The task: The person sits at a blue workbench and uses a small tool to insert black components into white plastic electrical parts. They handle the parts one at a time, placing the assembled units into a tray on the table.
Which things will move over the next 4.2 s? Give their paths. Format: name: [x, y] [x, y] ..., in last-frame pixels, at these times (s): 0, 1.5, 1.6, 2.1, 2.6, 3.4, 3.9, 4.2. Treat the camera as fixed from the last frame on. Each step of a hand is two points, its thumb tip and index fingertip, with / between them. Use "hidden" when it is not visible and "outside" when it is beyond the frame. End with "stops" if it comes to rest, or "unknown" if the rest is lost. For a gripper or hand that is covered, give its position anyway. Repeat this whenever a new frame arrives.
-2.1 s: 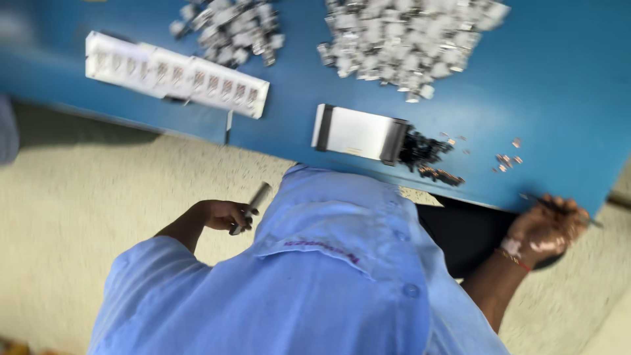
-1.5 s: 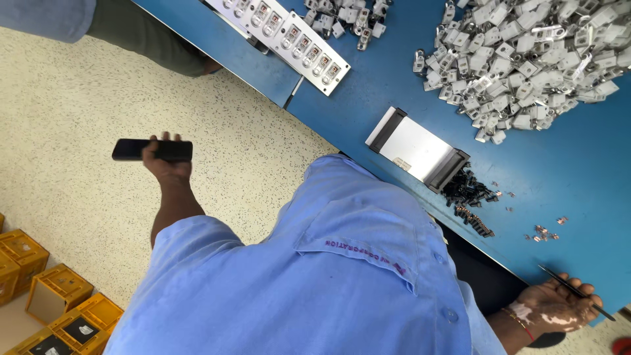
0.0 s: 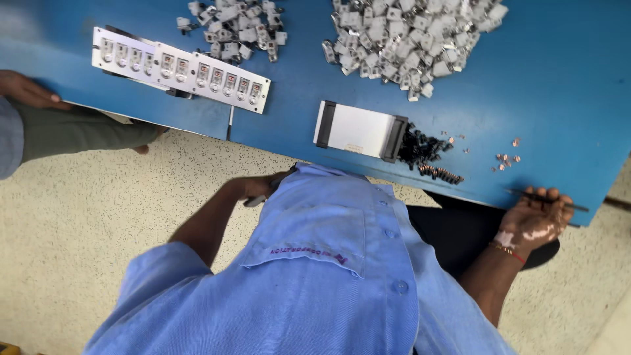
thin black tweezers: [548, 200] [541, 196] [541, 198] [534, 193] [493, 144] [469, 216] [461, 160] [459, 158]
small black component: hidden hidden hidden hidden hidden [451, 139] [438, 147] [436, 147]
left hand: [277, 203]/[293, 176] [311, 166]/[311, 168] [310, 171]/[312, 167] [318, 177]/[320, 174] [439, 145]/[437, 143] [454, 144]/[455, 138] [429, 156]/[431, 148] [426, 160]/[427, 149]
right hand: [569, 201]/[564, 202] [553, 199]/[555, 197] [553, 199]/[554, 198] [545, 179]/[540, 181] [482, 148]/[492, 144] [450, 218]/[448, 210] [442, 154]/[452, 145] [438, 156]/[451, 148]

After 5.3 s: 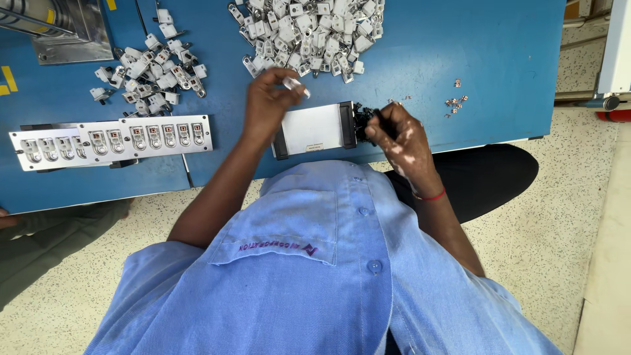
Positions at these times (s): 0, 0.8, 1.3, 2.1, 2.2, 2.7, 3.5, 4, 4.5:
thin black tweezers: [386, 124] [399, 95] [407, 107] [504, 138] [512, 140] [546, 151] [554, 154] stops
white plastic electrical part: [295, 86] [353, 116] [361, 117] [170, 82] [164, 85] hidden hidden hidden hidden
left hand: [304, 91]/[300, 75] [356, 123]/[359, 110] [360, 127]/[361, 114] [182, 86]/[171, 64] [179, 98]/[171, 77] [261, 205]/[263, 199] [268, 183]/[267, 176] [272, 183]/[274, 177] [276, 183]/[274, 179]
right hand: [364, 129]/[375, 127] [393, 98]/[389, 91] [398, 113]/[397, 106] outside/[625, 121] [627, 152]/[616, 138] [542, 150]/[543, 158] [549, 148]/[547, 162] [546, 148]/[547, 162] [544, 149]/[547, 163]

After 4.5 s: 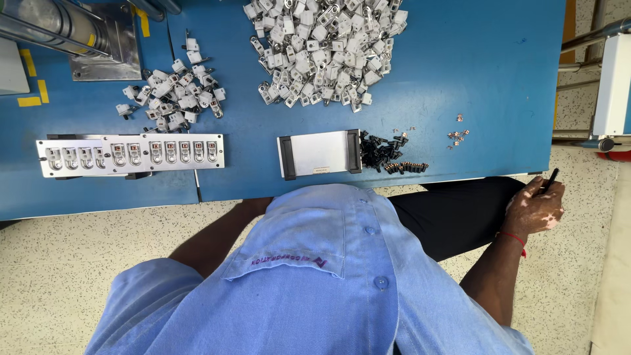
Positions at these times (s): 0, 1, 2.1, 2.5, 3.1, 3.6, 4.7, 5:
black smartphone: hidden hidden hidden hidden [198, 255] [67, 299] [86, 260] [172, 240]
thin black tweezers: [548, 183] [554, 181] [516, 166] [517, 167] [517, 168] [516, 170] stops
left hand: [280, 198]/[278, 194] [280, 194]/[281, 204] [281, 194]/[285, 204] [281, 193]/[286, 203] [201, 260]/[206, 257] [55, 296]/[74, 290] [55, 266]/[98, 246] [177, 242]/[181, 242]
right hand: [537, 180]/[540, 193] [541, 176]/[545, 190] [509, 167]/[515, 176] [511, 167]/[516, 175] [508, 169]/[515, 175] [507, 173]/[515, 182] [504, 174]/[510, 182] [505, 176]/[510, 186]

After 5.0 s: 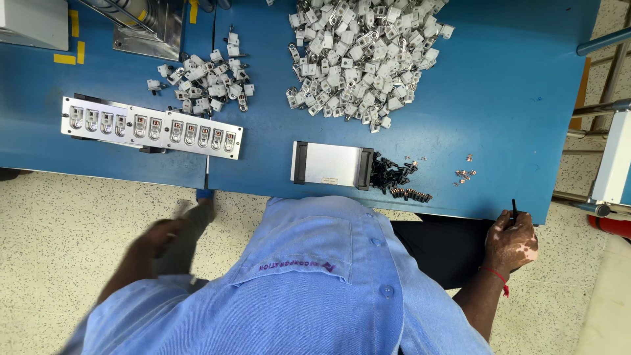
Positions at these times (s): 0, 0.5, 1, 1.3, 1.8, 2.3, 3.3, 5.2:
black smartphone: [175, 221] [208, 223] [242, 224] [245, 241] [217, 222] [216, 224] [212, 224] [202, 241]
left hand: [181, 223]/[183, 224] [267, 222]/[273, 210] [267, 218]/[267, 213] [255, 224]/[258, 227] [210, 203]/[213, 205] [210, 206]/[212, 209] [207, 206]/[211, 212] [212, 237]/[215, 241]

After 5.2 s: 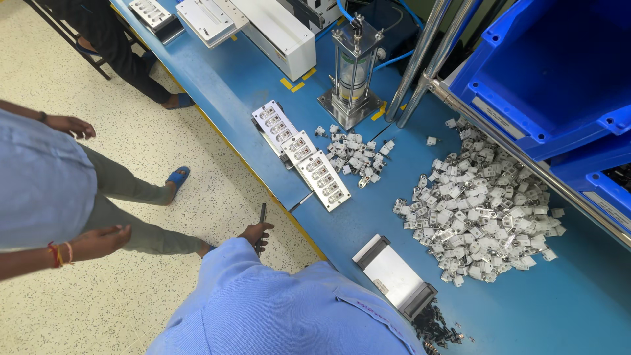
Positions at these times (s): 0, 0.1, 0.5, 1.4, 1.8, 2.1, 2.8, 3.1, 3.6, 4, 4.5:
black smartphone: [262, 223] [268, 225] [280, 231] [264, 218] [279, 236] [292, 250] [307, 253] [308, 259] hidden hidden hidden
left hand: [273, 227]/[267, 231] [277, 231]/[272, 235] [289, 241]/[285, 241] [294, 252]/[293, 246] [296, 263]/[300, 259] [312, 270]/[317, 268] [327, 268]/[320, 268] [342, 261]/[335, 265] [335, 258]/[336, 254] [327, 250]/[312, 252] [322, 267]/[332, 260]

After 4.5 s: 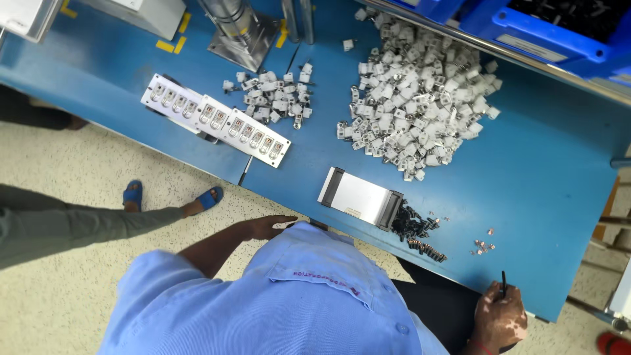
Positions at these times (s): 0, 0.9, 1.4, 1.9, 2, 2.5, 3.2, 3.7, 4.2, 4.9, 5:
thin black tweezers: [504, 285] [509, 272] [509, 268] [512, 269] [513, 269] [517, 275] [524, 275] [479, 232] [468, 237] [477, 237] [479, 235]
left hand: [287, 233]/[295, 221] [298, 224]/[299, 212] [291, 214]/[294, 213] [260, 215]/[262, 217] [272, 210]/[272, 215] [305, 200]/[304, 206] [237, 213]/[232, 220] [385, 194]/[374, 192] [425, 190]/[428, 186] [419, 158]/[426, 158] [421, 160]/[430, 159]
right hand: [497, 282]/[499, 293] [501, 273]/[503, 287] [501, 268]/[505, 279] [505, 268]/[507, 280] [505, 268]/[508, 281] [511, 275]/[513, 287] [517, 274]/[521, 281] [471, 232]/[476, 233] [462, 239]/[469, 236] [471, 238]/[478, 238] [473, 236]/[478, 236]

